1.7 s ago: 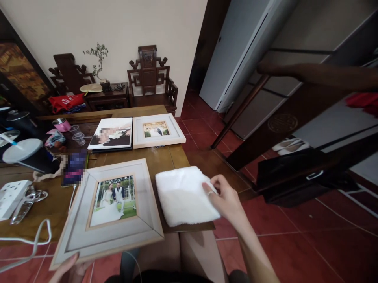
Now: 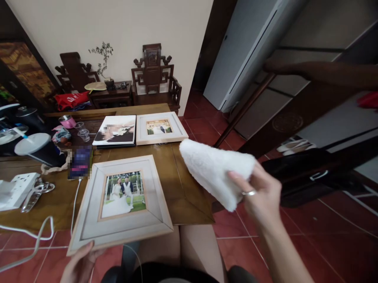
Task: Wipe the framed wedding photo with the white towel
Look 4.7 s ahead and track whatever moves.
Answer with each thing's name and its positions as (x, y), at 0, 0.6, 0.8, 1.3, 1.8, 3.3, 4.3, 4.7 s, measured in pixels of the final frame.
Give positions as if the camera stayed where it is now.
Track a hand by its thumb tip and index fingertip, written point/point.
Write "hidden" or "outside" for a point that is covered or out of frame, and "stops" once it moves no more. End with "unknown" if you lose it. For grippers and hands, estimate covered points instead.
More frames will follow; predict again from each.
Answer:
white fluffy towel: (216, 171) (226, 160) (186, 167) (179, 173) (180, 160) (163, 192) (176, 159) (180, 149)
framed wedding photo with green garden background: (123, 194) (143, 185) (147, 183) (148, 179) (152, 174) stops
left hand: (95, 240)/(95, 234) (119, 223)/(112, 212) (125, 222)/(119, 212) (119, 185)/(125, 170) (128, 180)/(137, 172) (129, 178)/(135, 170) stops
right hand: (230, 173)/(227, 166) (228, 166)/(233, 163) (192, 187)/(180, 194) (188, 193)/(171, 191) (188, 175)/(172, 172) (154, 218)/(142, 215) unknown

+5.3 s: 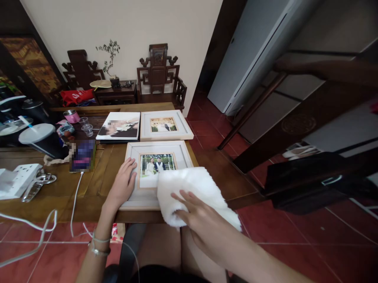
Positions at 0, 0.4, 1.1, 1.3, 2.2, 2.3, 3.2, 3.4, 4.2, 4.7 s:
white fluffy towel: (194, 197) (181, 150) (183, 164) (182, 155) (171, 154) (174, 172) (157, 173) (164, 182) (146, 145) (194, 146)
left hand: (136, 173)/(139, 164) (136, 173)/(139, 165) (138, 169)/(142, 161) (139, 170)/(142, 160) (138, 169)/(142, 159) (137, 169)/(142, 159) (131, 164)/(137, 154) (131, 163)/(138, 155) (132, 171)/(143, 164) (130, 172)/(141, 161)
right hand: (196, 226)/(173, 215) (178, 164)/(166, 162) (184, 181)/(168, 176) (179, 172)/(167, 166) (165, 171)/(155, 167) (168, 195)/(157, 190) (148, 198)/(141, 196) (156, 209)/(147, 204) (146, 158)/(137, 156) (193, 161)/(181, 163)

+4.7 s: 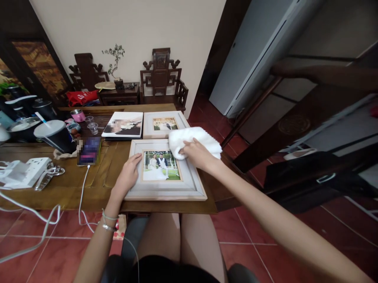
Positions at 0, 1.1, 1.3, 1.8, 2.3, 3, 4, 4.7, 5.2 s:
white fluffy towel: (194, 142) (206, 183) (174, 178) (211, 180) (183, 180) (200, 159) (194, 179) (180, 151) (175, 169)
left hand: (134, 166)/(144, 156) (138, 164)/(145, 157) (139, 164)/(145, 156) stops
right hand: (193, 156)/(182, 159) (199, 204)/(182, 202) (163, 202)/(154, 198) (195, 198)/(186, 199) (170, 201)/(165, 198) (196, 179)/(184, 176) (194, 199)/(177, 201) (175, 169)/(164, 165) (178, 185)/(160, 183)

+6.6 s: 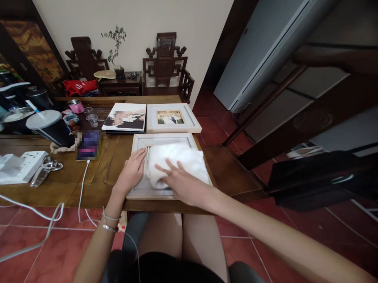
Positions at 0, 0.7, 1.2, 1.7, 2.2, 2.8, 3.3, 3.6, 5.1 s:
white fluffy towel: (177, 165) (161, 148) (165, 182) (171, 185) (221, 184) (212, 186) (213, 150) (159, 131) (203, 143)
left hand: (144, 160)/(150, 151) (143, 154)/(144, 144) (142, 155)/(146, 149) (141, 155)/(147, 151) (147, 160)/(149, 154) (145, 160)/(150, 154) (146, 160)/(150, 153) (146, 159)/(150, 154) (145, 160)/(150, 156)
right hand: (177, 187)/(159, 185) (151, 168)/(144, 165) (145, 205)/(140, 199) (156, 213)/(145, 208) (218, 207)/(199, 213) (203, 209)/(186, 205) (205, 161)/(190, 157) (152, 145)/(145, 146) (197, 159)/(185, 154)

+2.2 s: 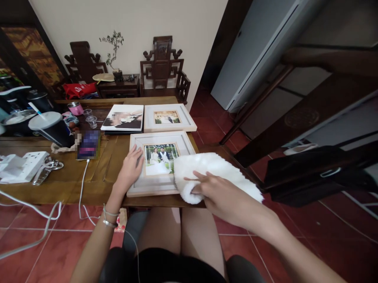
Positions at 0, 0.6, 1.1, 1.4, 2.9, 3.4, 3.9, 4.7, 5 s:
white fluffy towel: (213, 177) (205, 180) (206, 147) (155, 131) (197, 141) (202, 155) (191, 155) (189, 150) (193, 175)
right hand: (210, 199)/(193, 205) (197, 202)/(182, 200) (198, 157)/(185, 154) (149, 144)/(142, 145) (192, 156)/(181, 152) (217, 158)/(194, 156) (194, 176)/(177, 171) (185, 167)/(173, 161) (200, 194)/(181, 188)

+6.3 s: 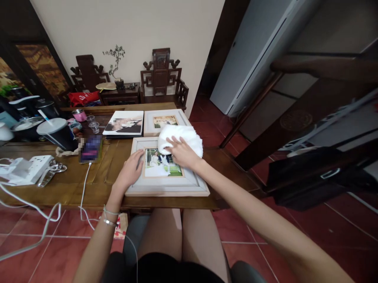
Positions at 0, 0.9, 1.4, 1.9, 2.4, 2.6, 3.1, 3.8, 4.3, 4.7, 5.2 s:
white fluffy towel: (180, 141) (183, 144) (182, 168) (181, 155) (181, 149) (174, 138) (174, 170) (166, 171) (165, 175) (191, 175) (198, 177)
right hand: (176, 157)/(164, 151) (181, 159)/(167, 157) (186, 182)/(164, 178) (182, 173)/(164, 170) (178, 163)/(161, 156) (172, 155)/(158, 149) (179, 187)/(157, 185) (169, 193)/(151, 195) (163, 199)/(150, 195) (184, 195)/(168, 195) (185, 198)/(173, 196)

